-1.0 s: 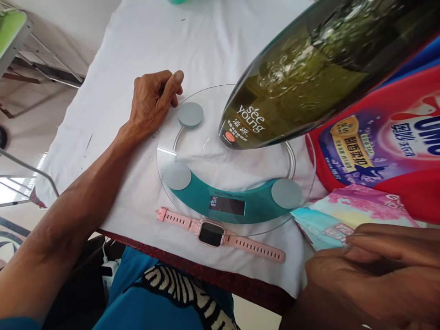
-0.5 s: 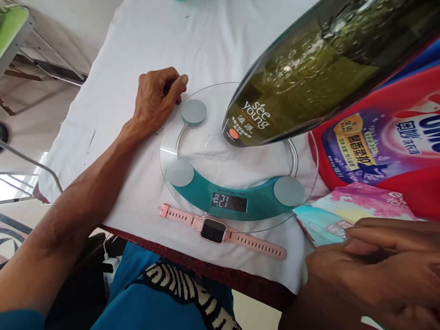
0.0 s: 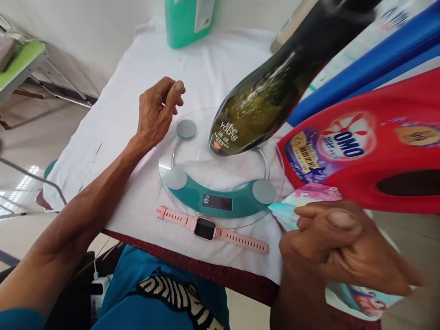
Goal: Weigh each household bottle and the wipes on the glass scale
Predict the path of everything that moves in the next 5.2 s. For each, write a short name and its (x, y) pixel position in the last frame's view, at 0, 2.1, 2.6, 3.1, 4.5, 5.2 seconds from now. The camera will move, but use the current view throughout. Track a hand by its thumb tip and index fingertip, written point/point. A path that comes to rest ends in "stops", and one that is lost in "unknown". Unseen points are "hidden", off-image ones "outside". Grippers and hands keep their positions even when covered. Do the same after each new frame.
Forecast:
dark green pump bottle: (275, 87) outside outside stops
beige Rejoice tube: (292, 26) (292, 26) outside outside (285, 24) hidden
left hand: (186, 78)/(184, 97) outside unknown

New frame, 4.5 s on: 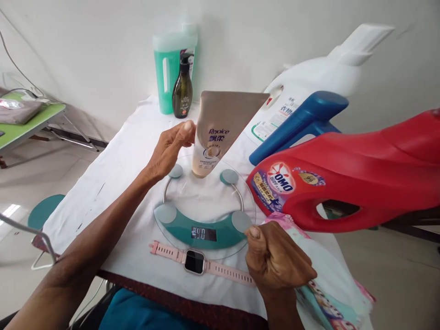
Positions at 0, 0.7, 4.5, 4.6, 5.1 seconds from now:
beige Rejoice tube: (219, 131) (163, 78) stops
red OMO detergent bottle: (344, 179) (344, 179) (338, 151) (371, 144) (433, 38)
left hand: (194, 118)/(199, 141) (166, 136)/(171, 151) outside/(372, 235) outside/(398, 240) unknown
right hand: (253, 224)/(248, 238) (260, 225)/(253, 241) (216, 227)/(211, 230) (215, 224)/(210, 228) (219, 221)/(221, 235)

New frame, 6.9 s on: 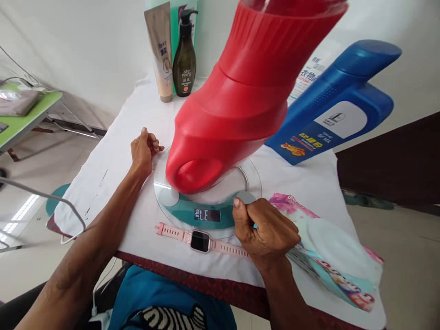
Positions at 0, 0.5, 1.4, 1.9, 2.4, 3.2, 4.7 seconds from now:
red OMO detergent bottle: (230, 110) (230, 110) (230, 122) (180, 66) (141, 70) (145, 73) (145, 73)
pack of wet wipes: (330, 249) (330, 249) (330, 249) (330, 249) (330, 249) (305, 231) (217, 172)
left hand: (147, 130)/(152, 142) (154, 134)/(152, 147) (211, 152)/(191, 165) (165, 51)/(145, 105) (136, 60)/(130, 90) (171, 114)/(135, 77) (167, 131)/(168, 133)
right hand: (238, 198)/(248, 229) (236, 198)/(246, 229) (231, 198)/(239, 224) (236, 200)/(244, 230) (236, 192)/(238, 217) (281, 228)/(341, 192) (294, 159)/(271, 167)

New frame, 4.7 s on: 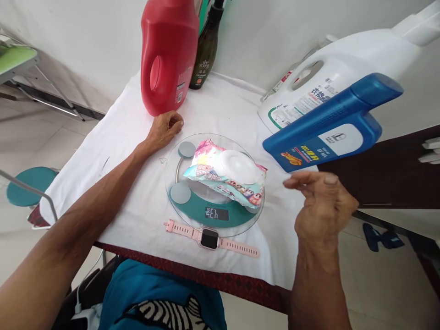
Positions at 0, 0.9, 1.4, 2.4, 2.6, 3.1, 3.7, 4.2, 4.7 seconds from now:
pack of wet wipes: (225, 173) (225, 173) (225, 173) (232, 165) (239, 111) (214, 91) stops
blue motor oil bottle: (330, 128) (330, 128) (330, 128) (330, 128) (330, 128) (330, 128) (320, 131) (325, 131) (372, 124)
right hand: (325, 173)/(291, 176) (297, 181)/(274, 198) (297, 181)/(275, 198) (233, 169)/(243, 153) (234, 112)/(247, 105) (211, 95)/(223, 78) (346, 118)/(381, 120) (325, 129)/(347, 130) (343, 135)/(367, 134)

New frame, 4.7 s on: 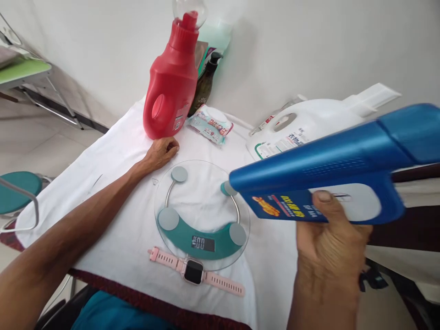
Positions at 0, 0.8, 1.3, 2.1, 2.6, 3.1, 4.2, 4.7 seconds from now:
blue motor oil bottle: (330, 179) (251, 170) (251, 170) (251, 170) (242, 177) (252, 146) (203, 112) (203, 112)
left hand: (176, 149)/(177, 151) (175, 150)/(178, 151) (176, 150)/(178, 150) (186, 160)/(186, 162) (183, 161)/(183, 163) (176, 168)/(176, 169) (180, 162)/(178, 166) (181, 162)/(179, 165)
right hand: (308, 186)/(325, 187) (349, 221)/(300, 210) (283, 205)/(264, 218) (276, 203)/(254, 214) (245, 202)/(266, 173) (244, 152)/(273, 141) (295, 123)/(322, 125) (301, 125)/(323, 131)

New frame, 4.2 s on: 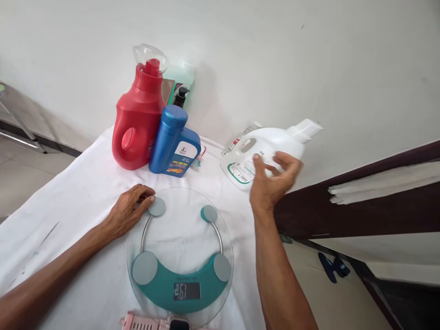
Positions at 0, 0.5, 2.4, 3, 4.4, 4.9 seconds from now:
large white detergent jug: (265, 154) (266, 154) (249, 194) (251, 190) (211, 165) (90, 151)
left hand: (155, 196)/(154, 199) (156, 196)/(155, 198) (149, 200)/(153, 199) (151, 200)/(153, 199) (170, 190)/(147, 203) (32, 164)/(14, 185)
right hand: (253, 154)/(274, 155) (259, 151)/(276, 155) (327, 268)/(263, 231) (278, 251)/(248, 257) (264, 239)/(244, 251) (260, 239)/(239, 250)

